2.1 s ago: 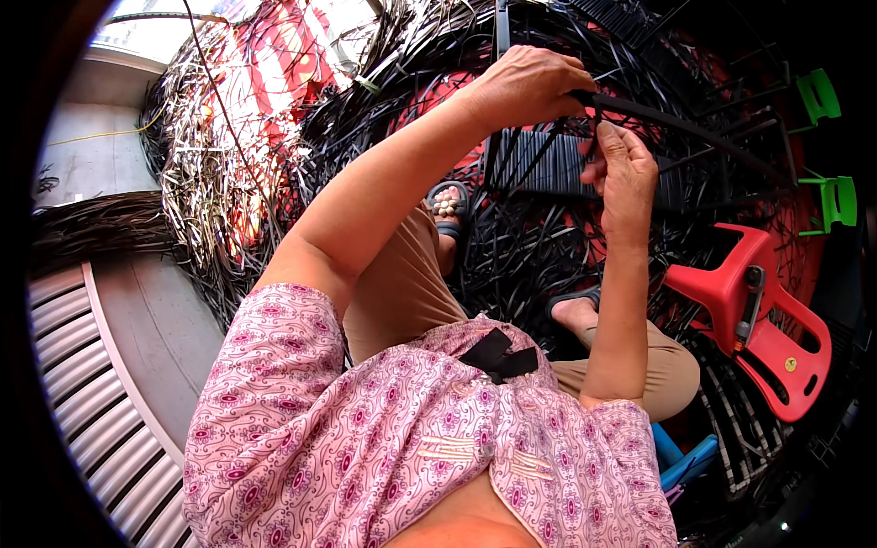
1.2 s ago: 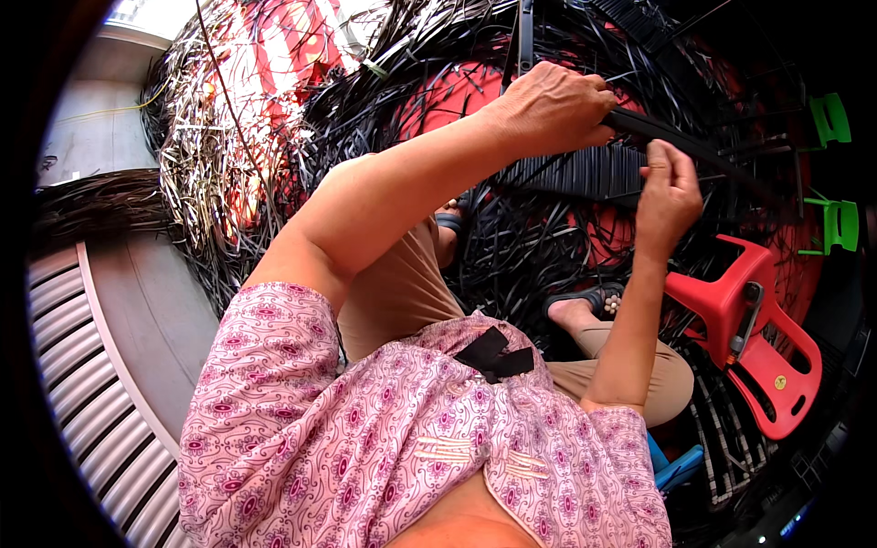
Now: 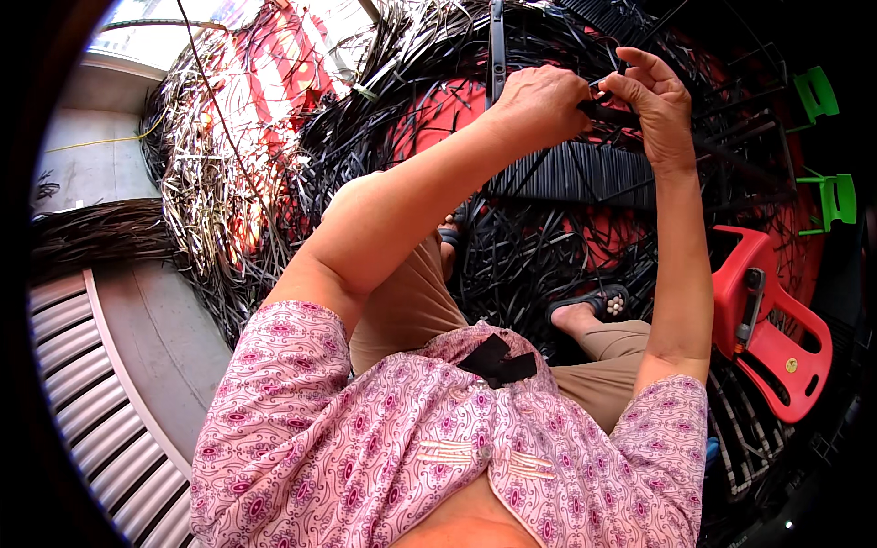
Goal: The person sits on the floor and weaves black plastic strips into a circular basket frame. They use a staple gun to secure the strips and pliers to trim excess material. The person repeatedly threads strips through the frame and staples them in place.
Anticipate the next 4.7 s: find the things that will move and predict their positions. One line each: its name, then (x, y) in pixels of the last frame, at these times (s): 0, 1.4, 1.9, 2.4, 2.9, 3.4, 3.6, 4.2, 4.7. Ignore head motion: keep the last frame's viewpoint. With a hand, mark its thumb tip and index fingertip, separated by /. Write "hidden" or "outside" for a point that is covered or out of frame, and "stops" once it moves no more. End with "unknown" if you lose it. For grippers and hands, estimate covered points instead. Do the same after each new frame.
black metal frame with woven panel: (617, 148) (652, 157) (656, 162) (649, 148) (650, 151) (668, 164) (628, 158) (629, 130) (620, 117)
black plastic strip: hidden hidden hidden (707, 519) outside hidden hidden (499, 137) (537, 119)
left hand: (588, 130)/(582, 105) (552, 58)/(542, 38) (547, 61)/(538, 53) (544, 56)/(539, 46) (549, 52)/(542, 40) (555, 60)/(553, 41) (568, 68)/(564, 48) (590, 65)/(585, 44) (587, 70)/(582, 55)
right hand: (616, 76)/(618, 50) (737, 480)/(738, 476) (701, 536)/(699, 535) (694, 535)/(694, 529) outside unknown

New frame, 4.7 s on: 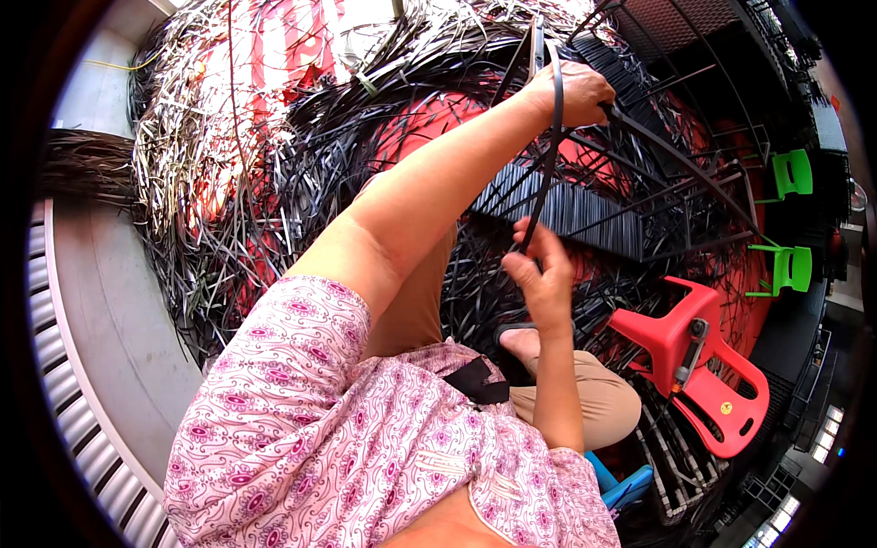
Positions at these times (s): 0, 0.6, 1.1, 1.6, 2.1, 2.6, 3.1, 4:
black metal frame with woven panel: (617, 171) (607, 162) (611, 164) (609, 160) (605, 158) (609, 159) (616, 158) (619, 154)
black plastic strip: (551, 158) (576, 103) (642, 130) (609, 169) (594, 152) (591, 147) stops
left hand: (600, 124)/(598, 109) (603, 127)/(611, 103) (615, 105)/(600, 106) (633, 86)/(602, 96) (600, 107)/(602, 102) stops
right hand: (518, 252)/(531, 224) (542, 54)/(551, 68) (651, 177)/(646, 159) (602, 197)/(596, 186) (586, 180)/(579, 170) (580, 175)/(573, 165) (579, 163)/(573, 154) (588, 148)/(583, 133)

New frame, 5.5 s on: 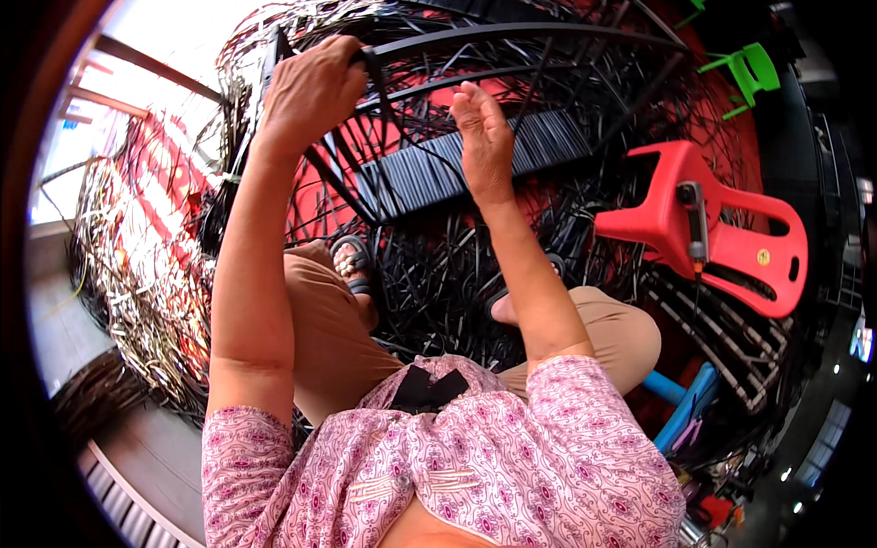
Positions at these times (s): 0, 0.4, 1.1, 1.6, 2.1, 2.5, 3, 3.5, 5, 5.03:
black metal frame with woven panel: (486, 110) (489, 104) (457, 112) (441, 108) (417, 95) (412, 97) (408, 104) (398, 111) (444, 111) (453, 112)
grey pneumatic staple gun: (693, 219) (691, 194) (692, 202) (497, 178) (404, 153) (394, 158) (381, 159) (373, 166) (625, 128) (642, 136)
black plastic strip: (388, 110) (373, 105) (394, 112) (390, 111) (391, 114) (388, 117) (392, 113) (389, 115) (389, 134) (395, 134)
left hand: (357, 64)/(351, 52) (352, 68)/(349, 55) (364, 75)/(357, 64) (365, 74)/(356, 69) (369, 82)/(362, 75) (370, 82)/(364, 76) (370, 83)/(365, 77) (369, 83)/(363, 79) (381, 85)/(360, 72) (378, 85)/(358, 71)
right hand: (465, 101)/(469, 90) (690, 193)/(698, 189) (687, 220)/(701, 210) (549, 185)/(560, 134) (484, 164)/(487, 101) (483, 162)/(486, 103) (491, 150)/(490, 100) (495, 150)/(497, 101) (644, 165)/(663, 155) (654, 166)/(674, 158)

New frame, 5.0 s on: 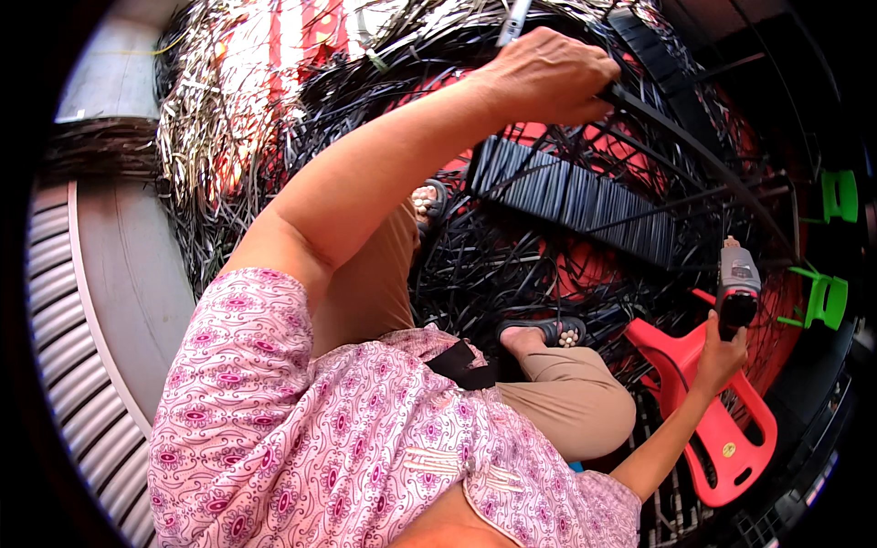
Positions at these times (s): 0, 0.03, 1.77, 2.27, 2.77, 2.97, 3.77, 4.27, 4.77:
black metal frame with woven panel: (630, 164) (635, 171) (641, 162) (634, 166) (641, 146) (646, 143) (624, 138) (565, 110) (562, 127)
grey pneumatic staple gun: (737, 285) (739, 298) (708, 379) stops
black plastic strip: (575, 144) (580, 148) (760, 68) (638, 105) (595, 116) (599, 120) (584, 128) (546, 152) (532, 172)
left hand: (601, 102)/(591, 77) (599, 100)/(590, 75) (612, 121)/(602, 94) (607, 106)/(604, 85) (600, 91)/(604, 74) (599, 87)/(603, 70) (608, 43)/(610, 27) (504, 70)/(490, 63) (495, 109)/(495, 129)

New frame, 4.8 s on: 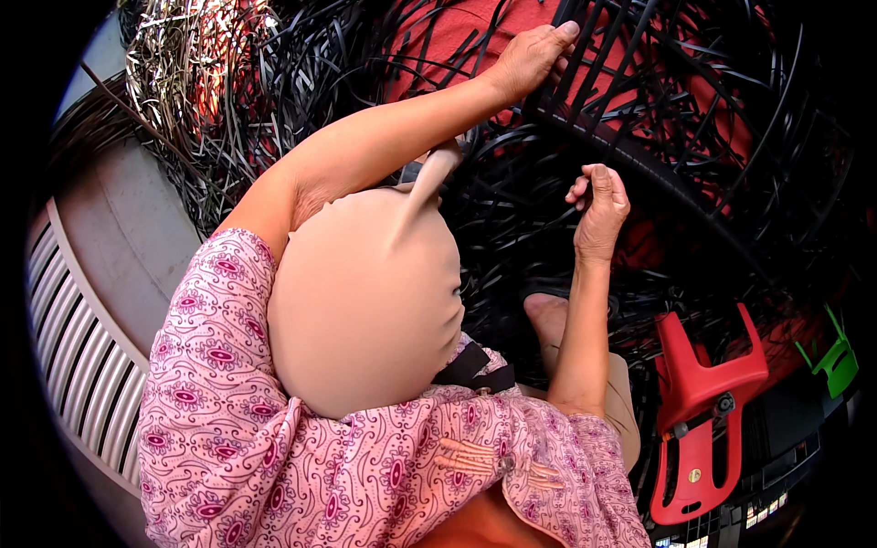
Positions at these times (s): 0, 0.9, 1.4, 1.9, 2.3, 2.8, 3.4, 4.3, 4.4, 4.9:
black metal frame with woven panel: (678, 96) (659, 102) (656, 110) (661, 117) (658, 118) (651, 115) (663, 104) (823, 349) (818, 394) (762, 478)
black plastic strip: (612, 144) (601, 138) (590, 149) (595, 159) (595, 159) (602, 145) (606, 136) (653, 256) hidden hidden
left hand: (572, 29)/(566, 58) (548, 138)/(553, 104) (557, 153)/(579, 112) (588, 150)/(612, 146) (587, 144)/(609, 143) (570, 149)/(602, 88) (548, 131)/(551, 110) (706, 393)/(701, 333) (705, 441)/(702, 397) unknown
right hand: (603, 162)/(584, 167) (590, 151)/(574, 153) (598, 165)/(581, 167) (599, 165)/(582, 165) (598, 165)/(581, 165) (589, 150)/(576, 148) (591, 150)/(581, 145) (681, 252)/(659, 234) (694, 295)/(677, 275) (711, 465)/(687, 446)

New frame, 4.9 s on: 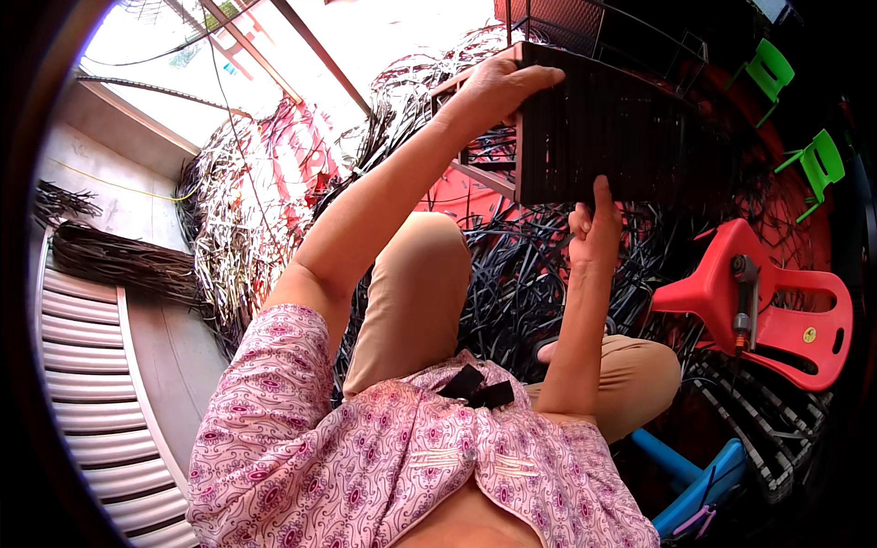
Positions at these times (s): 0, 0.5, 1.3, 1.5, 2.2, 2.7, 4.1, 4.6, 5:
black metal frame with woven panel: (596, 130) (516, 109) (495, 101) (492, 104) (459, 149) stops
black plastic strip: hidden hidden (477, 130) (483, 144) (488, 175) (471, 179) (469, 181) (466, 178) (471, 171)
left hand: (560, 77)/(548, 97) (420, 101)/(428, 114) (402, 87)/(413, 99) (398, 84)/(409, 93) (433, 218)/(434, 232) (479, 204)/(474, 195) (479, 186)/(475, 181) stops
right hand: (599, 176)/(594, 201) (491, 138)/(502, 153) (476, 130)/(476, 133) (485, 152)/(483, 156) (485, 188)/(482, 193) (484, 190)/(480, 194) (479, 189)/(474, 189) (485, 189)/(483, 187) (479, 173)/(482, 177)

